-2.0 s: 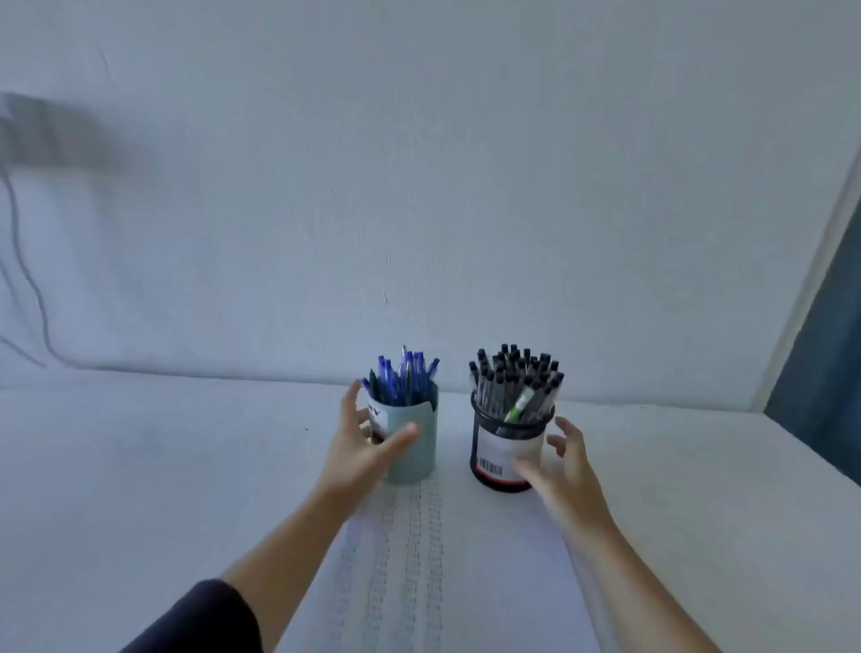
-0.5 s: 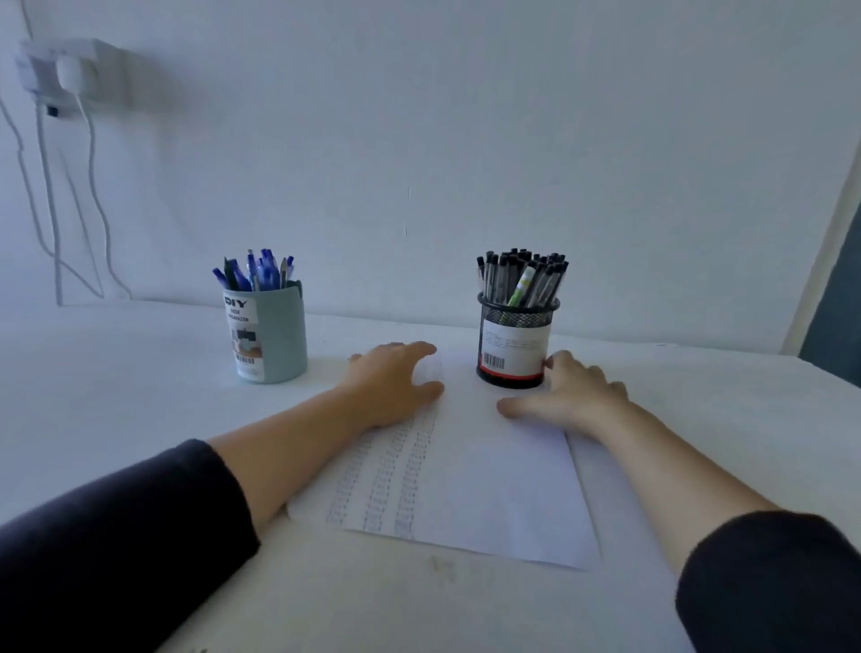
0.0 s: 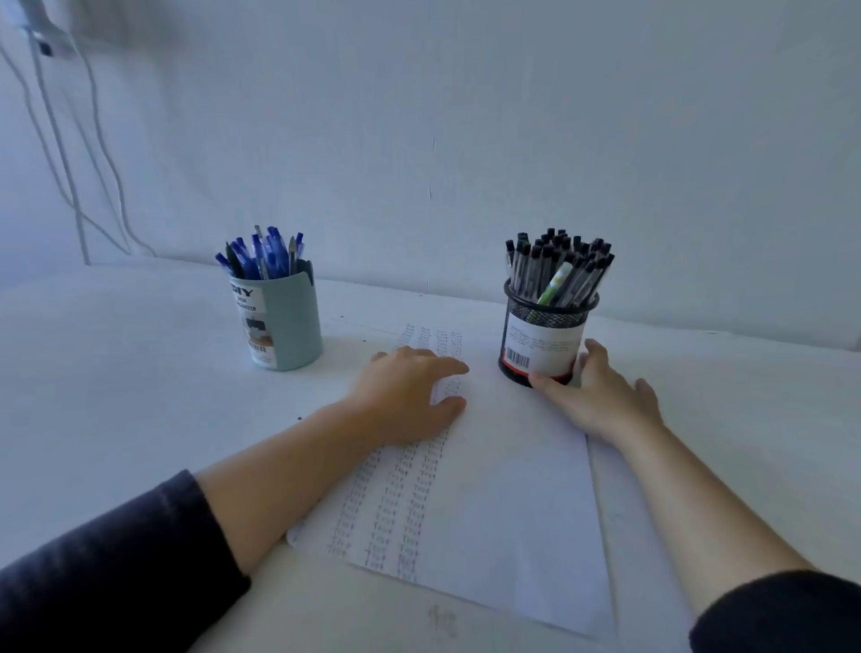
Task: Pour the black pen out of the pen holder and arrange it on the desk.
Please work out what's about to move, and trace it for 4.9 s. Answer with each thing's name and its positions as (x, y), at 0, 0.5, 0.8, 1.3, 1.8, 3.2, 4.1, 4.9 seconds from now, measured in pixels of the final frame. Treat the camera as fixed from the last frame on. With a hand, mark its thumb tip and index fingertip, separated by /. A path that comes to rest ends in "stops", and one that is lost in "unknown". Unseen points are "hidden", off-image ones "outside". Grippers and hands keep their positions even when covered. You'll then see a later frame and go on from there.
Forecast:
black mesh pen holder: (543, 339) (543, 339) (539, 342) (515, 368) (517, 366) (310, 325) (267, 335) (109, 315)
bunch of black pens: (557, 269) (557, 269) (557, 272) (528, 288) (530, 286) (303, 255) (291, 350) (247, 376)
white sheet of paper with writing: (464, 478) (464, 478) (464, 478) (464, 478) (464, 478) (515, 495) (498, 494) (498, 494)
left hand: (465, 388)/(470, 353) (474, 387)/(478, 356) (474, 392)/(469, 345) (373, 346)/(354, 301) (377, 342)/(360, 296) (331, 322)/(276, 267) (228, 384)/(267, 300) (101, 358)/(73, 281)
right hand: (534, 366)/(587, 334) (512, 367)/(589, 326) (499, 345)/(560, 311) (484, 372)/(537, 322) (488, 372)/(536, 324) (546, 470)/(545, 401) (247, 398)/(282, 267) (223, 437)/(299, 312)

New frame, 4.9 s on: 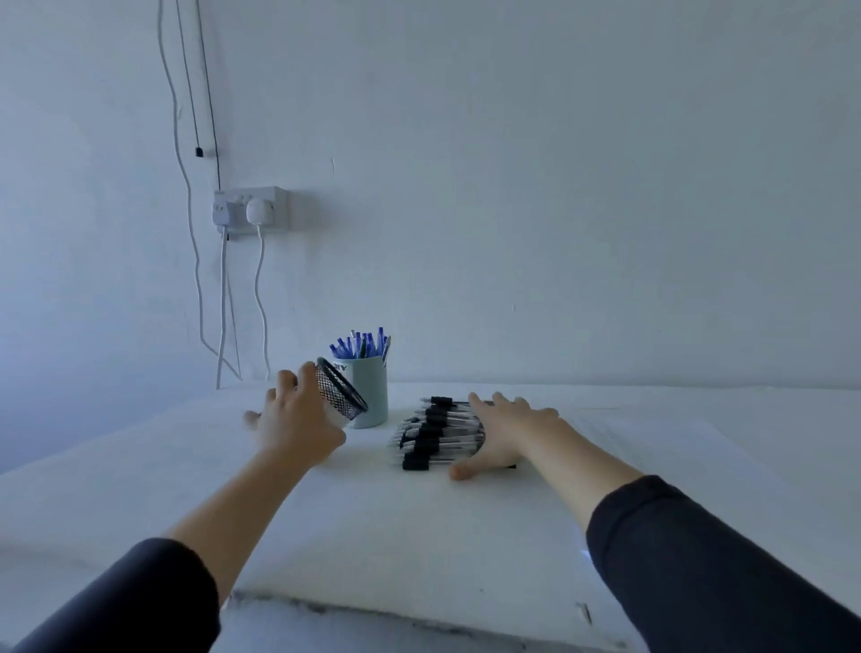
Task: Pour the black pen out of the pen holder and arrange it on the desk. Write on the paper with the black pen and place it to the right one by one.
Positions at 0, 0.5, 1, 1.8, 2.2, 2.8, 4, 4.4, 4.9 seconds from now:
black mesh pen holder: (327, 400) (311, 412) (291, 421) stops
bunch of black pens: (444, 435) (454, 437) (466, 427) (453, 424) (451, 422) (417, 434) stops
white sheet of paper with writing: (686, 478) (686, 478) (686, 478) (695, 503) (693, 505) (652, 506) (642, 506) (635, 509) (632, 520)
black pen with clear barrel: hidden hidden hidden hidden hidden (487, 395) (478, 367) (516, 387) (566, 363)
left hand: (329, 431)/(312, 373) (343, 399)/(242, 353) (506, 449)/(488, 412) (516, 438)/(484, 425) (524, 435)/(483, 408) (500, 393)/(487, 399) (509, 358)/(501, 360) (568, 395)/(535, 406) (586, 336)/(582, 369)
right hand: (446, 479)/(471, 385) (467, 490)/(484, 395) (608, 440)/(611, 393) (659, 458)/(661, 432) (660, 455)/(665, 429) (667, 444)/(673, 436) (671, 455)/(649, 423) (683, 469)/(657, 436) (748, 473)/(700, 437)

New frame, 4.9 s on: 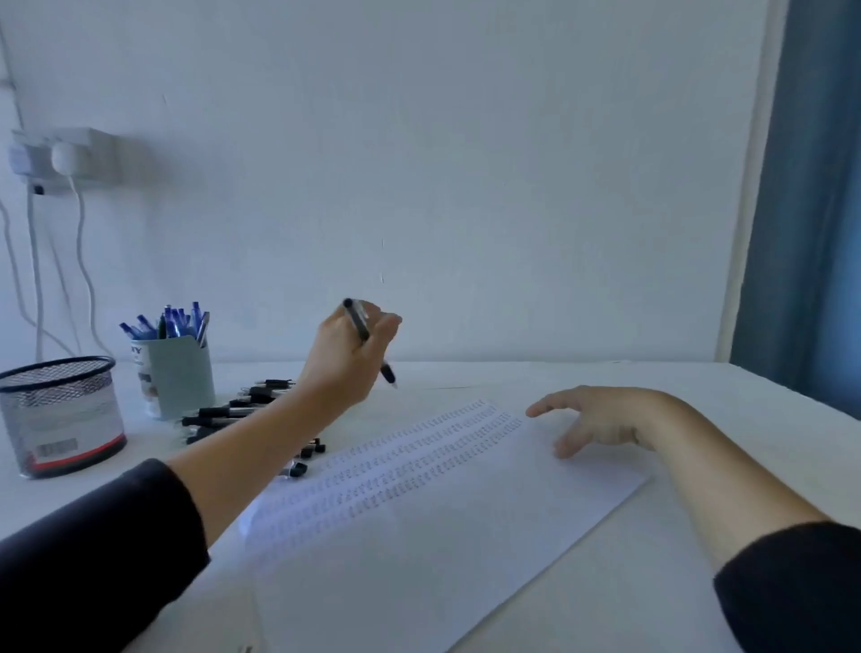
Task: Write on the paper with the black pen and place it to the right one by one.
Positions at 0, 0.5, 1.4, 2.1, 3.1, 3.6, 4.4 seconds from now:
white sheet of paper with writing: (430, 512) (444, 522) (400, 540) stops
black pen with clear barrel: (370, 342) (433, 358) (444, 390) (456, 396) (462, 396) (453, 390) (457, 396)
left hand: (391, 311)/(392, 348) (487, 375)/(481, 374) (485, 427)/(486, 429) (496, 432)/(494, 441) (503, 431)/(498, 444) (491, 418)/(494, 435) (491, 429)/(493, 438)
right hand: (554, 456)/(524, 418) (516, 474)/(515, 446) (501, 493)/(473, 429) stops

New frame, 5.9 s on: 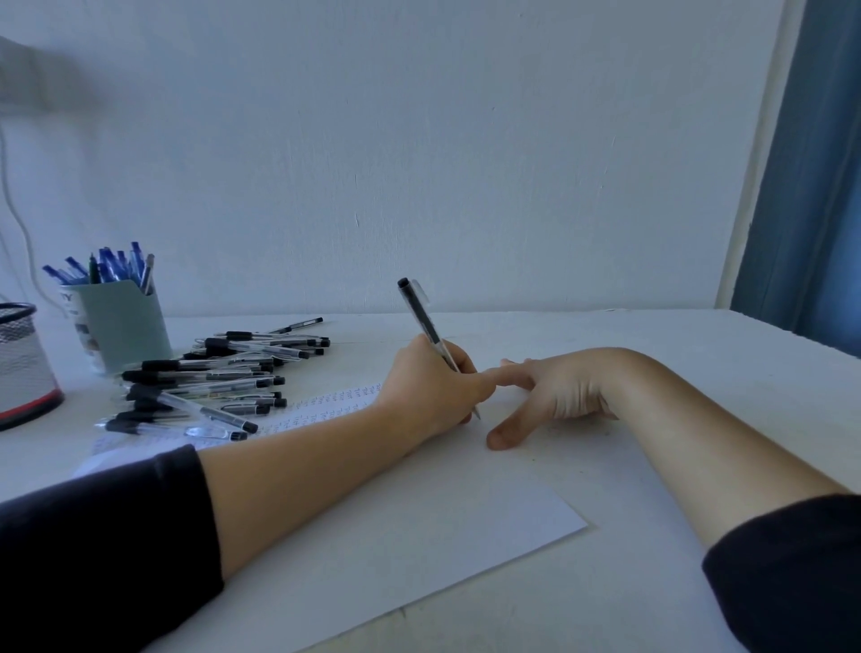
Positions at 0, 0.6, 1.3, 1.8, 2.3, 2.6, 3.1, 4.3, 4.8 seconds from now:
black pen with clear barrel: (440, 347) (351, 303) (369, 313) (418, 300) (537, 365) (529, 364) (513, 356) stops
black pen with clear barrel: hidden hidden hidden hidden hidden (288, 310) (301, 310) (427, 339) (433, 345)
left hand: (489, 376)/(479, 393) (387, 288)/(384, 297) (380, 294)/(387, 291) (450, 294)/(452, 297) (266, 348)/(290, 348) (297, 306)/(307, 310) (371, 324)/(331, 340) (464, 377)/(466, 380) (466, 378)/(470, 385)
right hand: (480, 449)/(448, 385) (496, 369)/(485, 366) (482, 352)/(473, 352) (439, 337)/(440, 350) (560, 368)/(559, 368) (516, 356)/(535, 337) (455, 439)/(459, 366) (471, 448)/(450, 383) (469, 446)/(448, 382)

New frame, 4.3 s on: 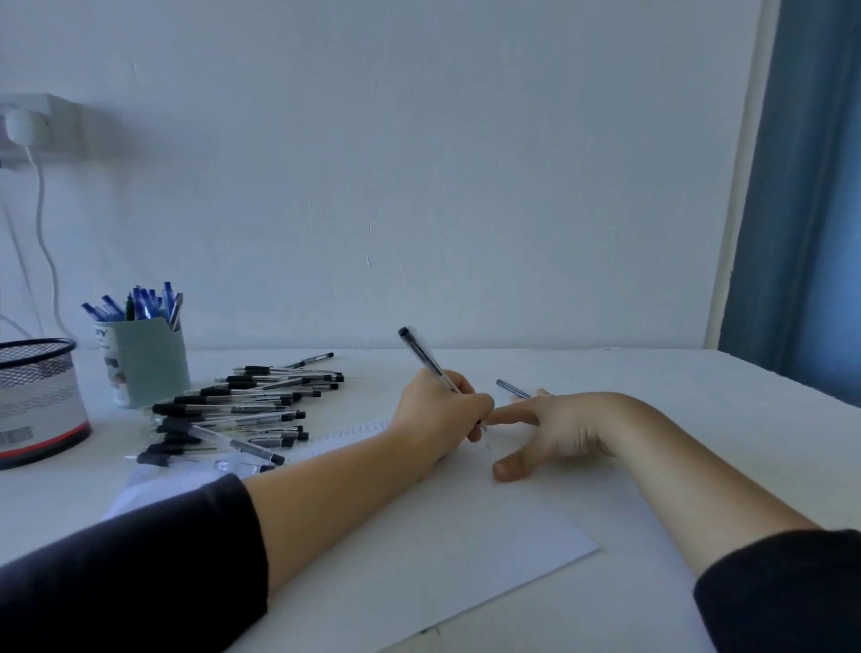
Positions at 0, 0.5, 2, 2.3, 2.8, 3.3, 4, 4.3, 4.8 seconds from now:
black pen with clear barrel: (443, 377) (448, 384) (453, 383) (453, 386) (454, 385) (398, 361) (421, 359) (463, 375) (512, 403)
left hand: (477, 413)/(479, 416) (479, 414)/(483, 420) (492, 413)/(486, 428) (501, 414)/(491, 426) (497, 414)/(488, 428) (407, 332)/(408, 338) (428, 338)/(429, 338) (466, 364)/(457, 354) (281, 374)/(298, 376)
right hand: (486, 481)/(462, 419) (484, 480)/(461, 418) (485, 479)/(460, 420) (485, 480)/(461, 422) (486, 480)/(462, 419) (485, 439)/(485, 405) (475, 383)/(477, 374) (477, 393)/(480, 401) (547, 408)/(544, 412)

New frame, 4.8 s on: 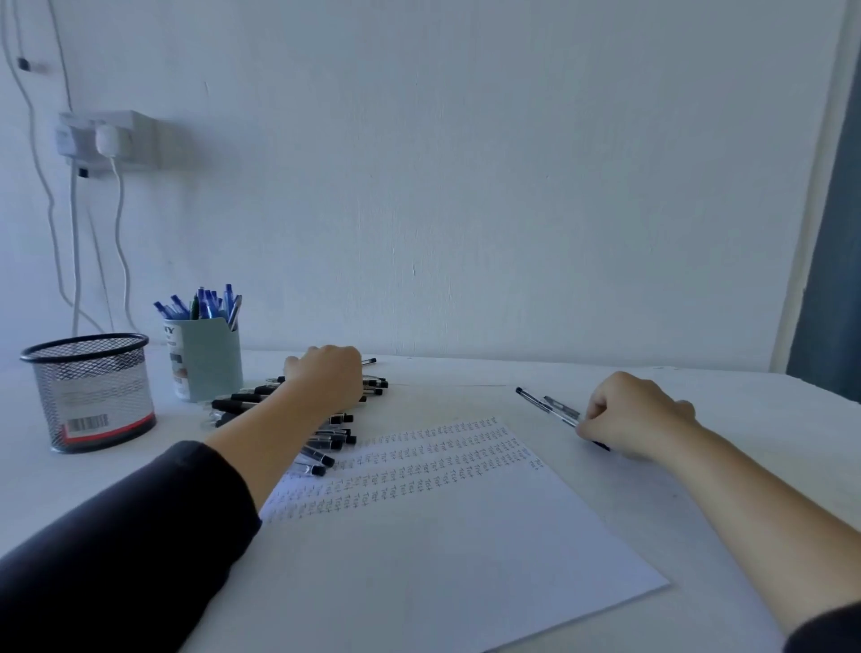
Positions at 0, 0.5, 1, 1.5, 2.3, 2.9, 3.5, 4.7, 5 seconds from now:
black pen with clear barrel: (564, 419) (576, 429) (567, 429) (541, 411) stops
black pen with clear barrel: hidden (332, 367) (415, 371) (491, 371) (482, 378) (495, 391) (496, 391) (501, 393) (503, 396)
left hand: (330, 377)/(345, 380) (346, 365)/(360, 364) (475, 395)/(439, 381) (510, 350)/(497, 372) (513, 418)/(513, 421) (527, 422)/(525, 435) (524, 423)/(526, 434) (535, 423)/(531, 443) (543, 420)/(536, 444)
right hand: (599, 426)/(597, 431) (589, 427)/(591, 429) (550, 421)/(558, 419) (520, 427)/(506, 437) (533, 434)/(505, 426) (523, 447)/(513, 438) (528, 446)/(518, 441) (528, 450)/(517, 447) (530, 448)/(521, 455)

